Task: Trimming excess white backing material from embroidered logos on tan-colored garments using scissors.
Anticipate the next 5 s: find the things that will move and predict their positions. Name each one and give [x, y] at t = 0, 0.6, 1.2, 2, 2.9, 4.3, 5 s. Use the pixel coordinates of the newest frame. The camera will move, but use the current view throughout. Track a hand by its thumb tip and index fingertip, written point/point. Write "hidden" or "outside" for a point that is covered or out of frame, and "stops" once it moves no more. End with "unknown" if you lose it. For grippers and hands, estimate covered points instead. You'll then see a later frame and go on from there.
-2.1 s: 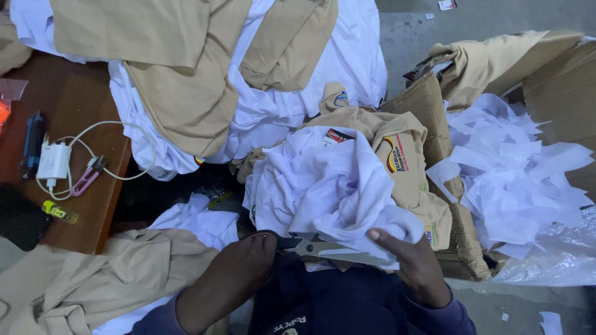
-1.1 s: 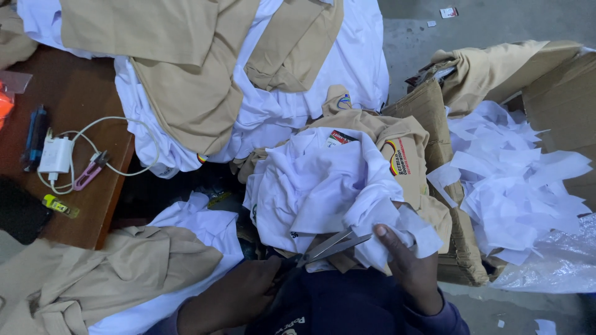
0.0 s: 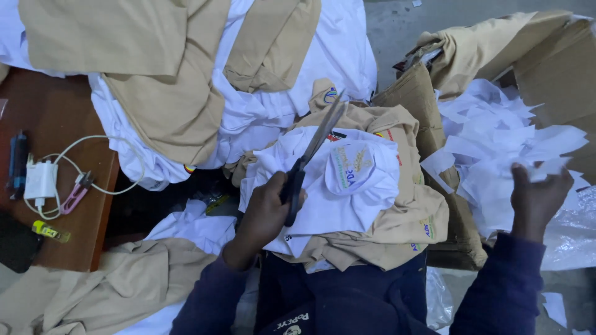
black-handled scissors: [302, 165] [299, 174] [350, 208] [280, 181] [313, 192] [263, 182] [270, 182]
white embroidered shirt: [321, 191] [347, 197] [342, 197] [343, 208] [332, 204] [348, 213] [339, 216]
left hand: [302, 196]/[292, 190] [324, 193]/[318, 183] [348, 244]/[346, 240] [307, 215]/[299, 205] [342, 234]/[336, 223] [295, 222]/[291, 220] [297, 234]/[299, 220]
right hand: [521, 167]/[550, 165] [436, 187]/[440, 173] [383, 235]/[382, 241] [420, 212]/[440, 212] [355, 243]/[346, 236] [331, 280]/[327, 271] [355, 267]/[357, 201]

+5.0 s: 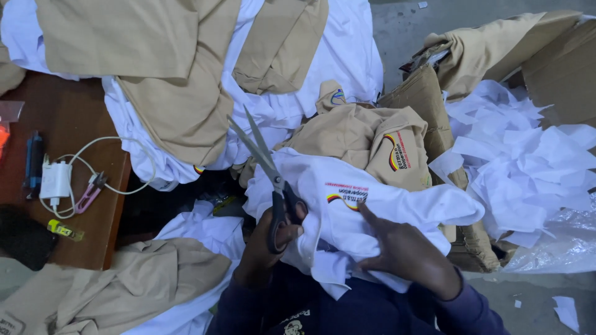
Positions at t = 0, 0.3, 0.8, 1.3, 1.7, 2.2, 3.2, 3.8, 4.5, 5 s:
black-handled scissors: [277, 182] [289, 186] [266, 170] [295, 169] [278, 152] [277, 158] [339, 203] [322, 145] [289, 296] [320, 261]
white embroidered shirt: [345, 216] [341, 214] [339, 215] [340, 206] [342, 207] [342, 200] [333, 199] [340, 201] [322, 197] [324, 202]
left hand: [304, 233]/[305, 220] [309, 225]/[308, 212] [305, 192]/[293, 186] [331, 193]/[327, 184] [330, 185]/[322, 170] [333, 181]/[322, 167] [354, 241]/[346, 228] [357, 189]/[347, 179] [273, 327]/[271, 328] [310, 298]/[307, 293]
right hand: [361, 267]/[363, 201] [368, 230]/[357, 209] [360, 235]/[357, 225] [350, 190]/[350, 192] [384, 209]/[382, 217] [355, 233]/[375, 200] [354, 248]/[362, 224] [351, 250]/[344, 243] [383, 213]/[372, 196] [376, 230]/[366, 212]

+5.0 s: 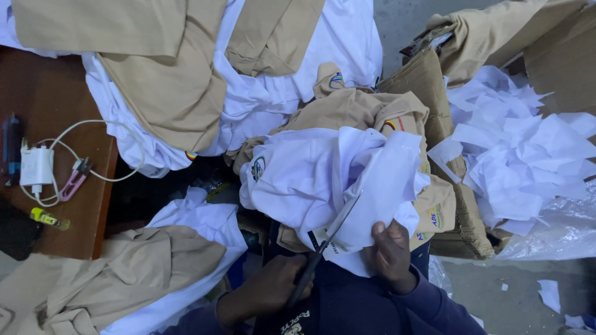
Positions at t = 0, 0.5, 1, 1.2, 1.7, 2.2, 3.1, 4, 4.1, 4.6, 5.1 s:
black-handled scissors: [320, 251] [329, 234] [343, 207] [347, 195] [379, 109] [291, 119] [314, 170] [331, 248] [326, 244] [344, 228] [341, 225]
white embroidered shirt: [326, 191] [326, 190] [331, 187] [332, 186] [356, 196] [354, 183] [342, 193] [342, 187] [339, 187] [334, 183] [335, 184]
white backing strip: [384, 191] [377, 192] [371, 196] [372, 195] [505, 150] [538, 131] hidden hidden hidden hidden hidden
large white backing offcut: hidden hidden hidden hidden hidden hidden [403, 152] [419, 166] [417, 167] [412, 181] [411, 191]
left hand: [310, 288]/[307, 283] [324, 273]/[322, 272] [340, 248]/[340, 249] [342, 234]/[331, 235] [379, 155]/[366, 129] [346, 136]/[329, 133] [352, 200]/[335, 192] [316, 280]/[314, 270] [314, 279]/[313, 268] [340, 259]/[333, 257] [331, 252]/[314, 245]
right hand: [379, 221]/[368, 202] [369, 228]/[356, 217] [363, 233]/[354, 231] [362, 232]/[349, 221] [498, 166]/[487, 171] [379, 239]/[375, 219] [423, 178]/[445, 165] [404, 184]/[402, 206] [402, 187]/[394, 205] [386, 207]/[378, 219] [383, 218]/[392, 193]

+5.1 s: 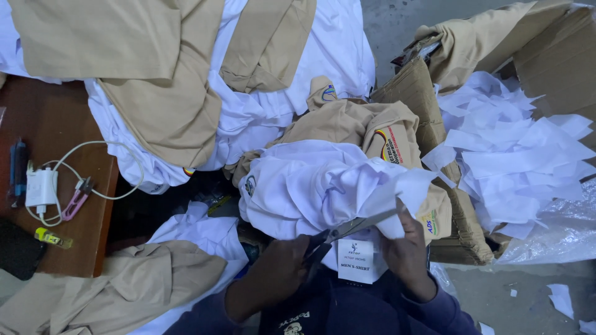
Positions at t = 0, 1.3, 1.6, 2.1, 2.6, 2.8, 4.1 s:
black-handled scissors: [332, 234] [317, 249] [320, 247] [309, 239] [314, 257] [312, 259] [299, 182]
large white backing offcut: [400, 197] [396, 207] [397, 213] [370, 239] [372, 269] [369, 268] [516, 143]
left hand: [323, 261]/[307, 254] [295, 279]/[300, 256] [300, 274]/[307, 253] [292, 258]/[277, 247] [278, 290]/[283, 272] [279, 288]/[290, 259] [310, 217]/[290, 205]
right hand: [374, 225]/[382, 200] [368, 240]/[376, 259] [363, 247]/[359, 251] [422, 236]/[390, 208] [373, 264]/[364, 244] [369, 266]/[367, 218] [515, 166]/[527, 167]

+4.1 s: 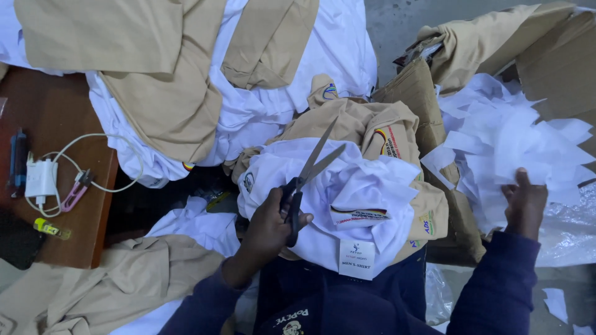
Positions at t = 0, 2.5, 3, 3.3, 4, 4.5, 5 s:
black-handled scissors: [301, 181] outside [340, 162] [356, 164] [374, 166] [382, 198] [341, 205]
white embroidered shirt: [331, 205] [155, 271] stops
tan embroidered shirt: hidden [342, 177] [345, 181] [363, 178] [358, 189] [360, 182] [352, 176]
left hand: [310, 217]/[291, 205] outside [350, 198]/[335, 178] [365, 199]/[354, 194] [370, 197]/[364, 183] [376, 242]/[378, 230] [359, 234]/[348, 222]
right hand: [516, 172]/[528, 173] [396, 163]/[405, 157] [375, 229]/[373, 214] [421, 193]/[434, 186] [421, 218]/[408, 223] [377, 226]/[361, 218] [367, 209]/[353, 203]

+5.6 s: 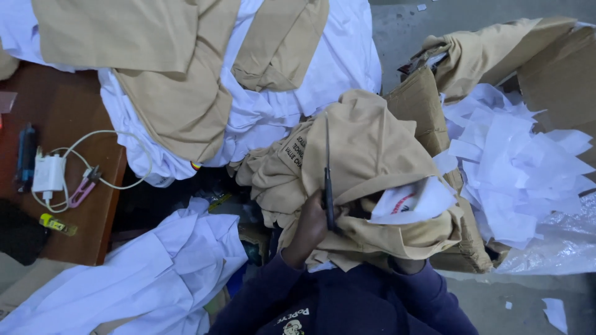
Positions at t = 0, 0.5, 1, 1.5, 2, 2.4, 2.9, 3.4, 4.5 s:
black-handled scissors: [328, 177] [316, 179] [322, 160] [304, 172] [356, 187] [369, 195] [300, 292] [321, 273] [321, 272]
tan embroidered shirt: [363, 177] [345, 179] [357, 175] [359, 186] [341, 178] [342, 176] [351, 181] [344, 181] [339, 179]
left hand: [339, 210]/[334, 203] [337, 201]/[337, 204] [350, 199]/[341, 188] [325, 194]/[309, 192] [367, 220]/[350, 201] [374, 244]/[375, 223] [280, 315]/[278, 311] [295, 302]/[292, 306] [301, 304]/[294, 299]
right hand: [399, 212]/[389, 206] [414, 210]/[404, 205] [428, 199]/[417, 193] [486, 221]/[474, 214] [370, 231]/[367, 228] [380, 223]/[372, 220] [429, 212]/[431, 233] [417, 218]/[410, 231] [392, 229]/[385, 242]

